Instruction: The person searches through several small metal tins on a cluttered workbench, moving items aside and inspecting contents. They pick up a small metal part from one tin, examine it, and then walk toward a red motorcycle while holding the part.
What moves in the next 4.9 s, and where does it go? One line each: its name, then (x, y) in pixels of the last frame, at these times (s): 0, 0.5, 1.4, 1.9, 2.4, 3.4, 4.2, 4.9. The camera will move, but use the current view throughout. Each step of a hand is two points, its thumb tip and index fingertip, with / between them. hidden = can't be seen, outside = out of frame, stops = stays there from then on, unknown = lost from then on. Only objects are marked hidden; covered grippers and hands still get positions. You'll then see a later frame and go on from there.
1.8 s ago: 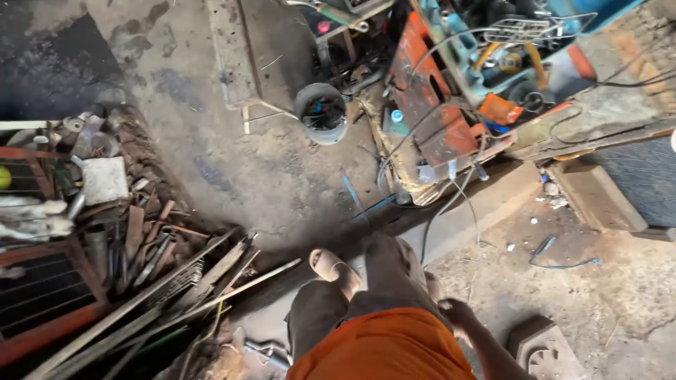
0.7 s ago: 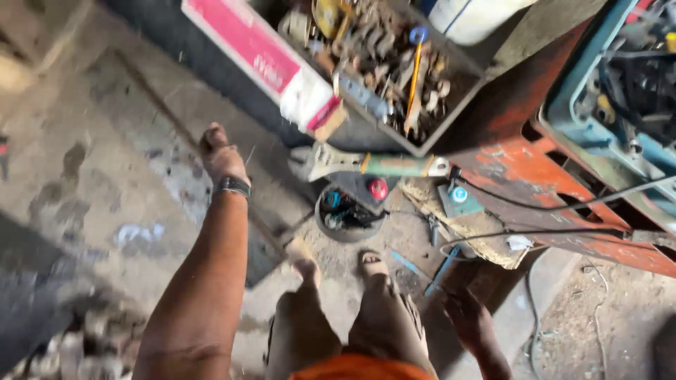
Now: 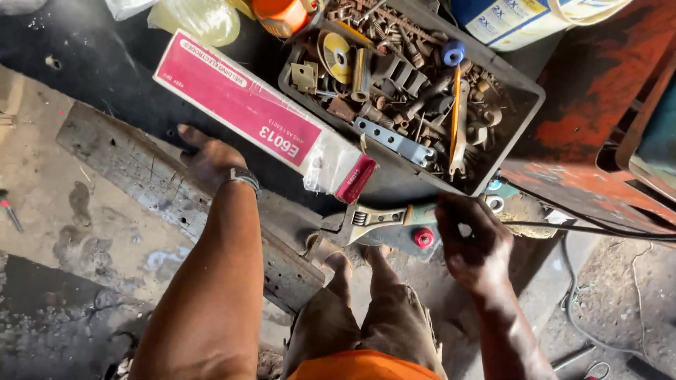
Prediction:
small yellow cutting discs: (336, 56) (336, 56) (340, 55) (312, 73) (301, 74) stops
flat metal spanner: (461, 132) (461, 132) (461, 132) (461, 132) (461, 132) (508, 124) (486, 95) (485, 102)
left hand: (182, 129)/(190, 152) (186, 126)/(191, 148) (188, 121)/(197, 144) (185, 124)/(195, 147) (184, 125)/(195, 147) (184, 124)/(192, 149) (191, 128)/(199, 145) (194, 126)/(207, 147)
right hand: (435, 210)/(437, 198) (345, 178)/(357, 151) (350, 73)/(367, 59) (287, 135)/(303, 99) (269, 152)/(279, 120) (539, 132)/(551, 138) (504, 122)/(511, 121) outside

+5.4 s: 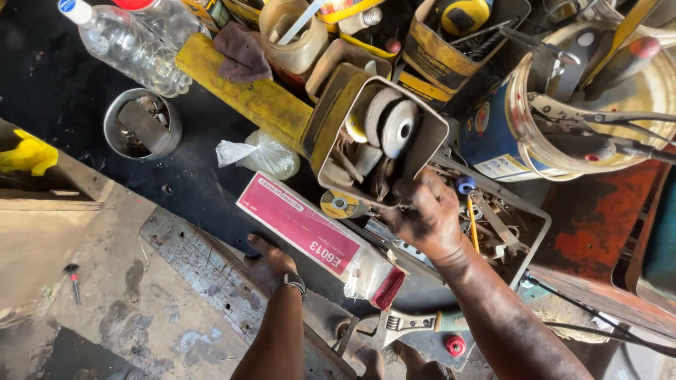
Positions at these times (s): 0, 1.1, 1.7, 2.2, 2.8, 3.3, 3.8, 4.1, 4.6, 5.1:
yellow tin of grinding wheels: (375, 137) (371, 317) (397, 350) (422, 372) (372, 375) (368, 350) (342, 300) (327, 256) (388, 227) (409, 205)
stack of grinding wheels: (386, 120) (386, 120) (386, 120) outside outside (575, 367) (355, 344) (376, 163) stops
left hand: (251, 231)/(260, 246) (256, 303)/(266, 283) outside outside outside outside (285, 329)/(330, 297) (252, 250)/(312, 238) (315, 183)/(343, 183) (325, 4)/outside
right hand: (368, 195)/(388, 194) outside outside outside outside outside outside/(358, 346) (335, 268)/(362, 221) (407, 245)/(407, 214) (431, 203)/(439, 191)

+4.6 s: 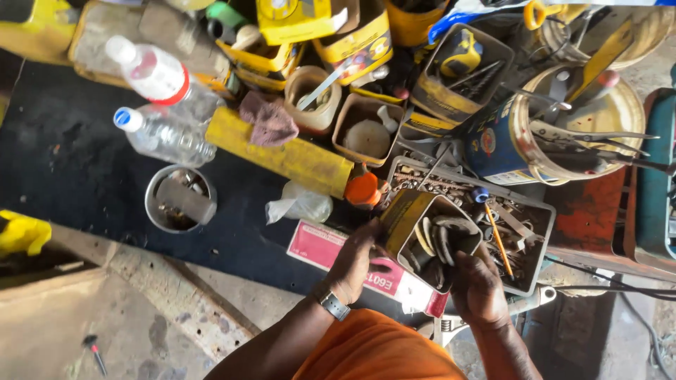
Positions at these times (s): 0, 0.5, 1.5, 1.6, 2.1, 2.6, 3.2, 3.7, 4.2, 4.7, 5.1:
yellow tin of grinding wheels: (428, 239) (445, 206) (425, 199) (425, 199) (427, 200) (424, 203) stops
yellow Sunrise cardboard box: (298, 18) outside outside stops
yellow tin of odds and ends: (354, 37) (354, 37) (354, 37) (354, 37) (354, 37) (355, 62) (358, 70) (358, 76) (338, 87) (314, 83) (337, 63)
left hand: (376, 220)/(391, 212) (353, 68)/(350, 33) (351, 17)/(349, 10) (386, 20)/(385, 5) outside (345, 3)/(360, 18) (347, 12)/(336, 22) (350, 17)/(336, 28) (335, 22)/(322, 43) (312, 20)/(311, 17) (392, 49)/(401, 34)
right hand: (461, 256)/(451, 228) (471, 215)/(470, 202) (450, 210)/(467, 188) (451, 209)/(467, 188) (450, 214)/(467, 192) (449, 216)/(468, 192) stops

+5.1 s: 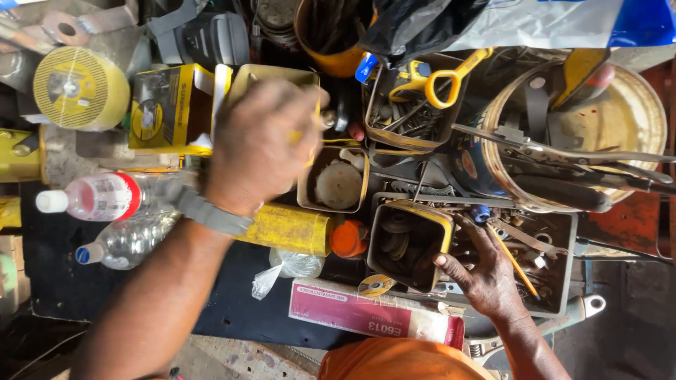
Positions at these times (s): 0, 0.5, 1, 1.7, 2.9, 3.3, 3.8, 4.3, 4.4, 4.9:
worn yellow tin of drill bits: (414, 106) (407, 114) (398, 171) (418, 247) outside outside outside outside stops
yellow tape measure: (410, 81) (410, 81) (410, 81) (398, 261) outside outside outside outside outside outside
left hand: (315, 117)/(320, 97) (381, 155)/(379, 150) (348, 204)/(363, 197) (433, 321)/(430, 283) outside outside outside outside outside outside
right hand: (438, 258)/(460, 216) (438, 259)/(459, 216) (445, 255)/(474, 203) (444, 307)/(462, 201) outside/(427, 314) outside/(466, 319) outside outside/(456, 364) outside outside

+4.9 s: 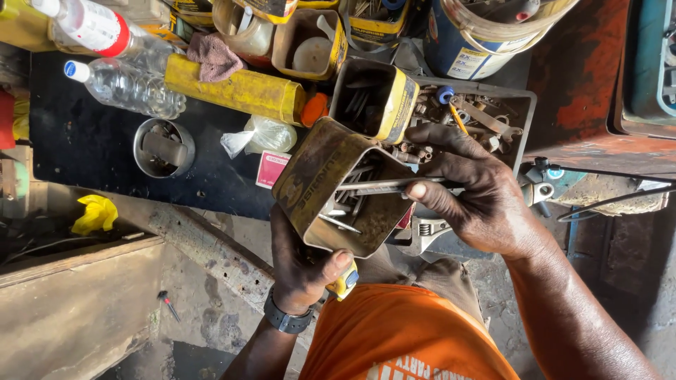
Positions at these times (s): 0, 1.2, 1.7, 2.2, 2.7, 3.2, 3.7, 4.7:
worn yellow tin of drill bits: (343, 189) (392, 217) (375, 203) (302, 103) outside outside outside outside
yellow tape measure: (342, 279) (318, 241) outside stops
left hand: (344, 251)/(309, 196) (329, 216)/(311, 188) (368, 231)/(354, 183) (284, 127)/(276, 89) (317, 13)/(326, 13) outside (297, 99)/(290, 84) (272, 172)/(254, 171)
right hand: (415, 189)/(411, 188) (417, 228)/(415, 190) (404, 211)/(403, 176) (400, 140)/(403, 124) (428, 155)/(436, 146) (443, 200)/(453, 191) (490, 212)/(500, 203) (460, 175)/(465, 164)

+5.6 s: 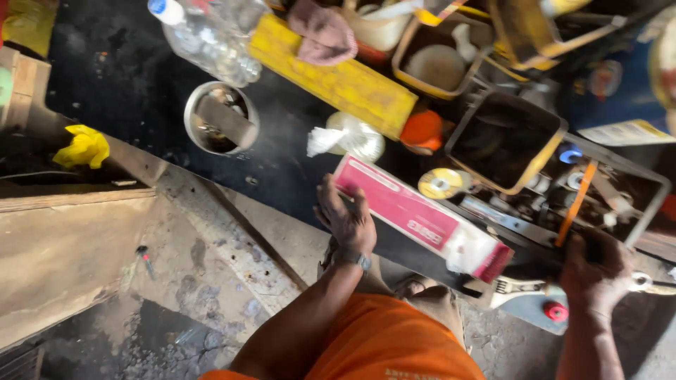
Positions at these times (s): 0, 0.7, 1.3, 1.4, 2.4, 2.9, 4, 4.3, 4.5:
yellow tin of odds and ends: (438, 8) (438, 8) (438, 8) (438, 8) outside (412, 158) (368, 126) (361, 137) (359, 145)
left hand: (356, 192)/(329, 176) (247, 143)/(249, 109) outside outside outside outside outside outside outside
right hand: (582, 236)/(587, 230) (596, 233)/(602, 233) (626, 197)/(637, 195) (581, 149)/(585, 137) (467, 24)/(488, 11) (411, 175)/(415, 164) (358, 132)/(358, 121) (350, 149)/(360, 129) (363, 161)/(367, 141)

